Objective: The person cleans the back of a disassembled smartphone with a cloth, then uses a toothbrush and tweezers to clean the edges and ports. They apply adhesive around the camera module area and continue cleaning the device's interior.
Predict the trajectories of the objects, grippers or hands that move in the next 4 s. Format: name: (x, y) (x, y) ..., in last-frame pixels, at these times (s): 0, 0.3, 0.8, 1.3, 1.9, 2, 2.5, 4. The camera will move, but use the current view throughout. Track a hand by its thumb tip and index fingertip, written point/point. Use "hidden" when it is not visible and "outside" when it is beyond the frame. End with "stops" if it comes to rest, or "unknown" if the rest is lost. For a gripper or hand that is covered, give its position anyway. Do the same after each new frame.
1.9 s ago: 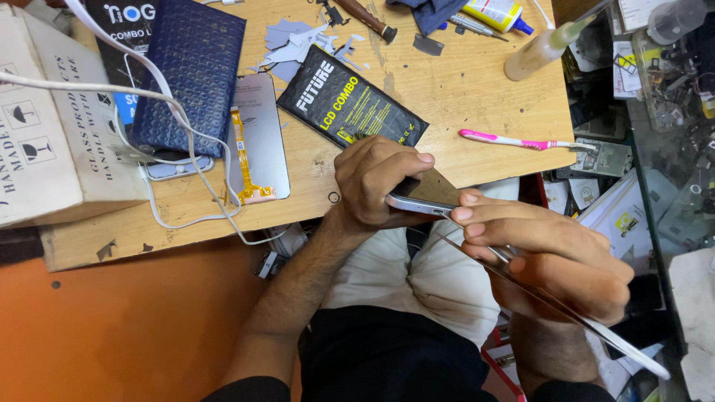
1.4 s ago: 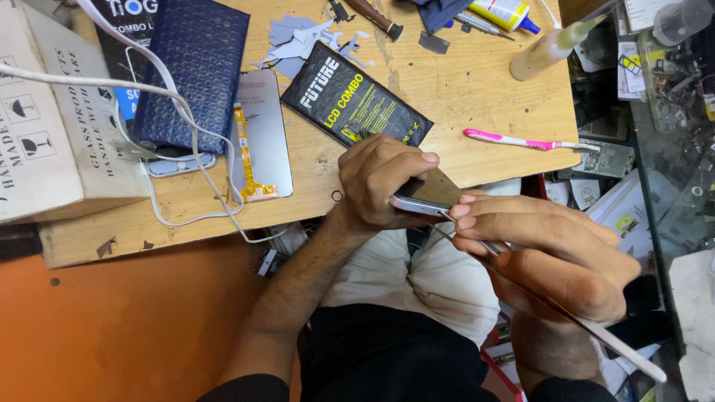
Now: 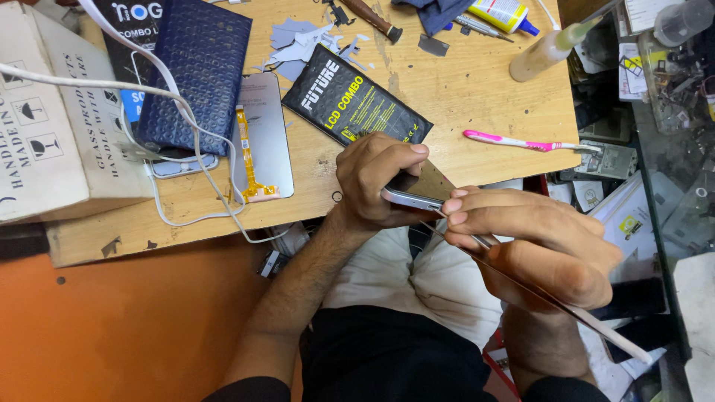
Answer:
disassembled smartphone: (420, 190) (419, 186) (422, 187) (421, 186) (424, 188) (421, 187) (456, 241) (444, 269)
metal tweezers: (538, 288) (531, 264) (542, 276) (542, 271) (580, 254) (581, 281) (653, 346) (618, 393)
left hand: (461, 200)/(416, 150) (462, 192)/(413, 147) (463, 186)/(416, 149) (465, 196)/(414, 150) (467, 205)/(413, 149) (465, 202)/(408, 147) (492, 283)/(483, 173) (434, 310)/(513, 220)
right hand: (446, 222)/(506, 242) (457, 223)/(519, 230) (461, 220)/(510, 246) (452, 215)/(515, 238) (513, 222)/(576, 216) (507, 232)/(569, 229) (574, 275)/(643, 282) (495, 312)/(549, 316)

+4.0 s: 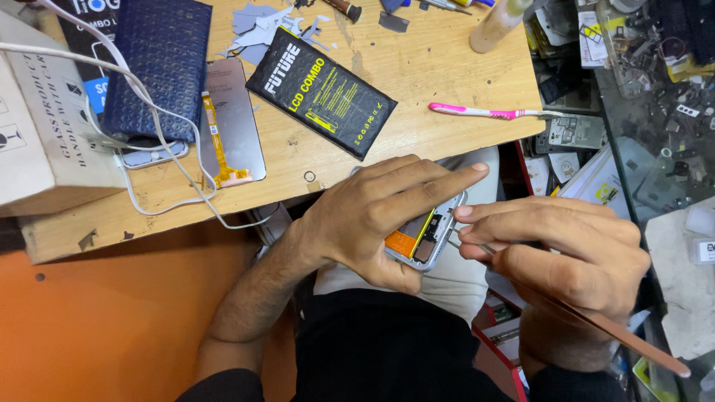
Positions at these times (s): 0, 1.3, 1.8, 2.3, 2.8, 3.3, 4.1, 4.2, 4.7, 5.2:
disassembled smartphone: (416, 229) (403, 243) (419, 199) (423, 141) (413, 131) (409, 117) (487, 2) outside (449, 2) outside
metal tweezers: (570, 306) (552, 270) (603, 238) (566, 161) (541, 150) (609, 136) hidden hidden hidden hidden
left hand: (412, 274)/(473, 169) (396, 282)/(462, 211) (416, 232)/(482, 190) (431, 164)/(487, 133) (427, 160)/(472, 126) (442, 148)/(481, 114) (378, 64)/outside (364, 67)/outside (356, 111)/(331, 73) (369, 80)/(342, 41)
right hand: (455, 251)/(503, 245) (444, 255)/(489, 252) (475, 216)/(542, 209) (468, 157)/(526, 147) (461, 150)/(512, 138) (543, 128)/(577, 118) (495, 18)/(496, 10) (514, 9)/outside (443, 28)/(461, 10) (462, 12)/outside

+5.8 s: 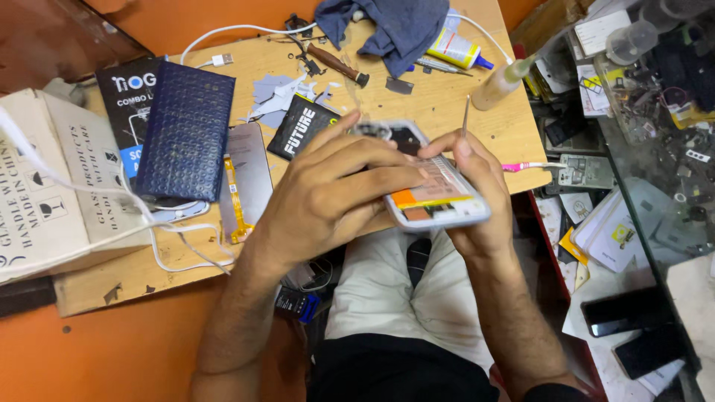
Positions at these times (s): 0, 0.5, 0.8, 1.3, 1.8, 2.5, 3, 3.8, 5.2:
disassembled smartphone: (425, 176) (424, 208) (419, 242) (391, 163) (382, 143) (375, 154) (355, 136) (364, 154) (369, 157)
metal tweezers: (466, 121) (478, 180) (484, 246) (453, 125) (449, 118) stops
black FUTURE LCD Combo packet: (318, 136) (318, 136) (318, 136) (318, 136) (318, 136) (318, 136) (318, 136) (368, 167) (373, 164)
left hand: (395, 203)/(418, 174) (402, 199)/(417, 187) (403, 235)/(413, 226) (386, 181)/(399, 166) (381, 167)/(395, 157) (402, 215)/(411, 192) (343, 192)/(282, 138) (346, 201)/(299, 155) (363, 179)/(325, 136)
right hand: (462, 146)/(433, 147) (481, 193)/(438, 188) (484, 238)/(439, 232) (456, 136)/(454, 116) (482, 382)/(481, 364) (421, 264)/(455, 185) (380, 202)/(407, 132) (389, 202)/(399, 138) (379, 196)/(408, 144)

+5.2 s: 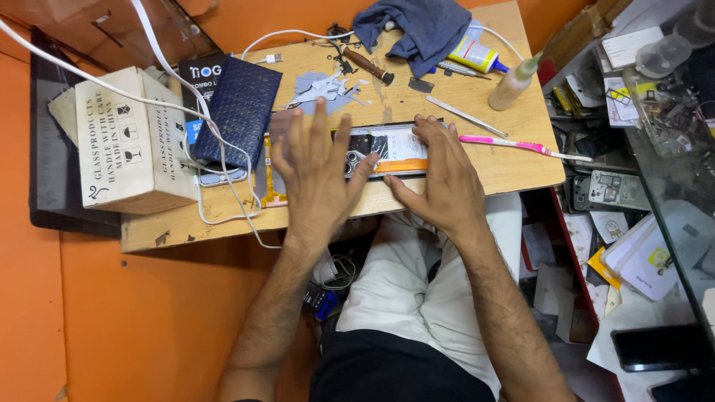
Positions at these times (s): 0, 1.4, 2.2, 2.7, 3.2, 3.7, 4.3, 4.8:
disassembled smartphone: (391, 151) (400, 164) stops
yellow T7000 glue tube: (473, 54) (473, 54) (473, 54) (484, 38) (497, 313) (498, 339) (508, 317) (484, 315)
blue glue cap: (499, 67) (499, 67) (499, 67) (520, 30) (441, 343) (443, 348) (398, 301) (389, 297)
left hand: (377, 159)/(346, 120) (397, 204)/(396, 177) (468, 134)/(473, 117) (499, 47)/(516, 25) (460, 338)/(447, 326) (439, 366)/(428, 338) (410, 305)/(398, 301) (397, 300)/(392, 297)
right hand: (392, 178)/(419, 127) (602, 321)/(613, 316) (523, 329)/(529, 325) (531, 332)/(537, 330) (549, 363)/(516, 304) (543, 336)/(515, 324) (555, 304)/(497, 305) (496, 312)/(470, 295)

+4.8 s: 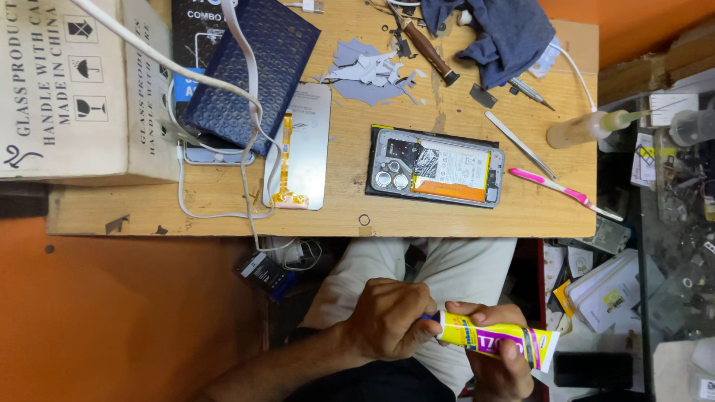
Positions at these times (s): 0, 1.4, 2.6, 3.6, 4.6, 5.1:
yellow T7000 glue tube: (496, 338) (477, 108) (478, 111) (490, 114) (502, 120) (508, 121)
blue glue cap: (427, 319) (376, 188) stops
left hand: (446, 332)/(425, 316) (405, 189)/(369, 173) stops
right hand: (516, 344)/(483, 315) (460, 82)/(423, 102) (460, 86)/(425, 104) (472, 87)/(436, 107) (489, 90)/(449, 110) (495, 91)/(455, 111)

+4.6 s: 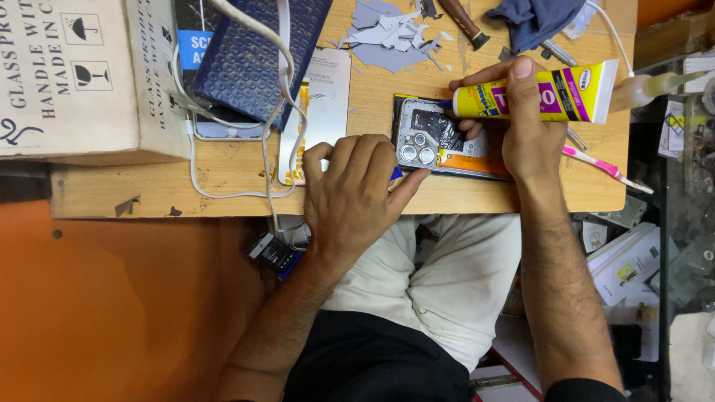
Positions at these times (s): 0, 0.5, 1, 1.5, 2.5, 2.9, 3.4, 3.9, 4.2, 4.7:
yellow T7000 glue tube: (534, 96) (541, 97) (550, 98) (565, 102) (585, 115) (596, 120) (606, 125) (615, 130) (621, 132) (628, 139)
right hand: (527, 63)/(475, 84) (534, 64)/(481, 85) (548, 65)/(494, 85) (565, 69)/(508, 89) (590, 83)/(529, 99) (602, 87)/(540, 102) (612, 93)/(551, 107) (623, 100)/(562, 109) (632, 101)/(568, 113) (640, 108)/(575, 121)

